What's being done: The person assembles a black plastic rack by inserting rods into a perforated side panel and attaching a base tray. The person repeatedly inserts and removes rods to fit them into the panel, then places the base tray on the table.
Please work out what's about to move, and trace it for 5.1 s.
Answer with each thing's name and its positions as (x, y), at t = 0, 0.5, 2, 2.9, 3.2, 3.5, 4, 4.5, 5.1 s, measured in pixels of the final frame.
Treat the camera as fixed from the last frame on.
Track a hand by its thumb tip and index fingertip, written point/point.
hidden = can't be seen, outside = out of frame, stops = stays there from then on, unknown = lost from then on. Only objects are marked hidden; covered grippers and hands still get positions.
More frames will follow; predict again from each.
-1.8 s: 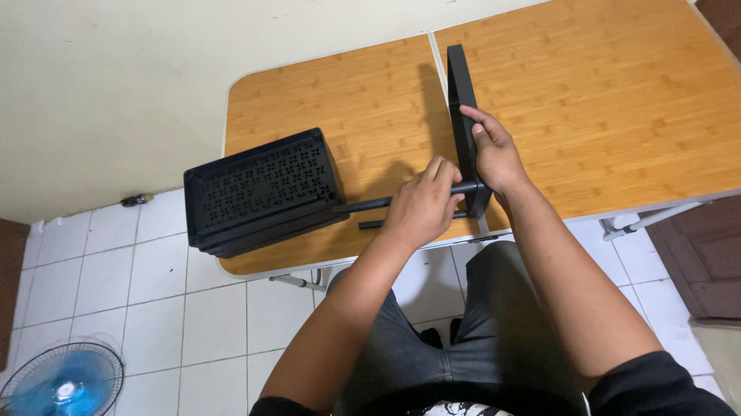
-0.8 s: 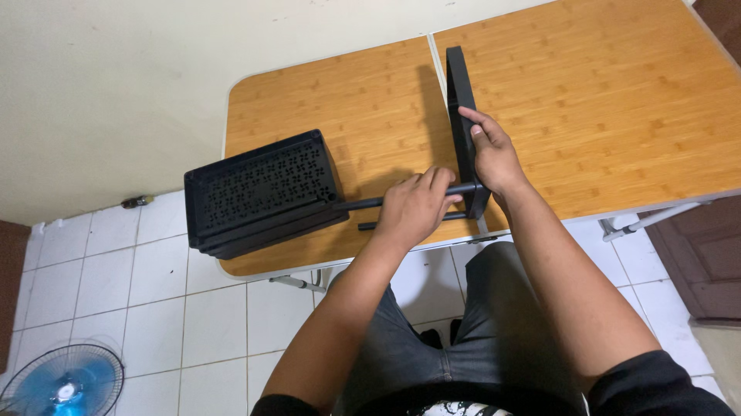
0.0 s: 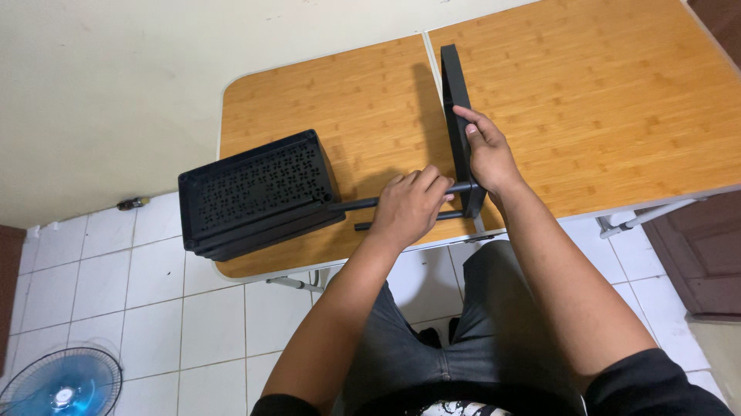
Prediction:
black plastic rod: (401, 198) (398, 195) (389, 217) (297, 270) (256, 282) (229, 284) (218, 255) (231, 231) (235, 221)
left hand: (451, 196)/(446, 187) (451, 195)/(445, 187) (392, 214)/(395, 197) (309, 258)/(294, 247) (269, 270)/(255, 263) (232, 275)/(221, 267) (182, 266)/(183, 254) (195, 245)/(199, 234) (195, 246)/(202, 220)
right hand: (470, 126)/(453, 113) (470, 126)/(454, 113) (397, 191)/(406, 191) (355, 236)/(361, 227) (330, 243)/(334, 230) (310, 241)/(313, 227) (297, 222)/(288, 214) (301, 206)/(294, 200) (305, 198)/(295, 195)

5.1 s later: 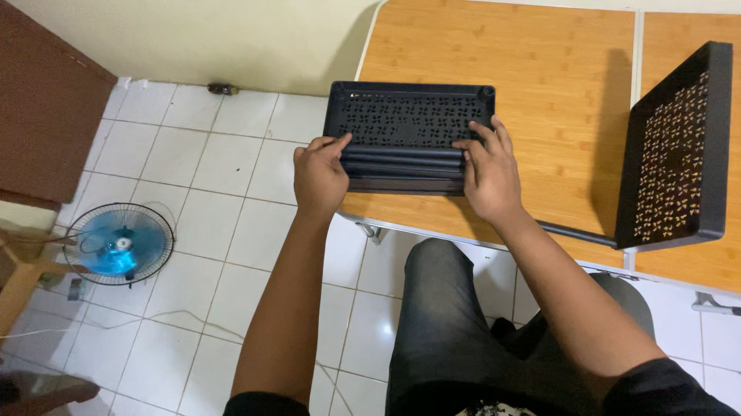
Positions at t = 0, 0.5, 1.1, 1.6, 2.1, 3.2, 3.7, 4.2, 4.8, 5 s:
black perforated plastic panel: (673, 156) (673, 156) (673, 156) (673, 156) (673, 156) (661, 161) (675, 167) (737, 185) (714, 210) (693, 191)
black plastic rod: (403, 153) (403, 146) (406, 146) (416, 163) (453, 195) stops
black plastic rod: (550, 226) (550, 226) (550, 226) (550, 226) (550, 226) (538, 227) (539, 230) (573, 224) (600, 183) (596, 181)
left hand: (331, 161)/(349, 136) (340, 163)/(346, 131) (341, 160)/(349, 132) (345, 168)/(352, 140) (431, 161)/(446, 130) (565, 239)/(586, 225) (566, 247)/(584, 238) (613, 258)/(652, 245) (676, 232)/(702, 214) (667, 231)/(708, 202)
right hand: (471, 154)/(458, 146) (468, 151)/(456, 137) (471, 148)/(458, 139) (519, 155)/(517, 132) (661, 163)/(677, 124) (620, 252)/(661, 233) (633, 257)/(659, 239) (730, 244)/outside outside outside

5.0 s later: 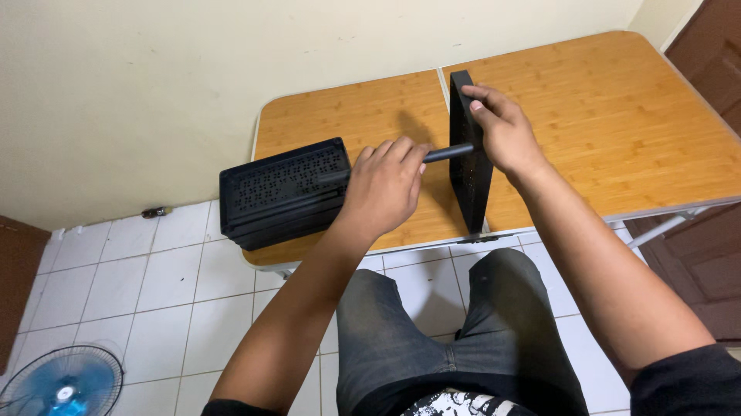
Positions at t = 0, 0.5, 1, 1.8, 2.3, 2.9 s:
black plastic rod: (395, 163) (398, 144) (401, 154) (398, 152) (392, 149) (395, 159)
left hand: (418, 172)/(428, 148) (418, 157)/(435, 129) (432, 153)/(430, 143) (423, 156)/(433, 153) (417, 156)/(420, 139) (427, 149)/(429, 149)
right hand: (474, 103)/(464, 88) (471, 77)/(458, 59) (470, 74)/(455, 65) (474, 72)/(456, 63) (469, 74)/(456, 63) (469, 78)/(452, 68)

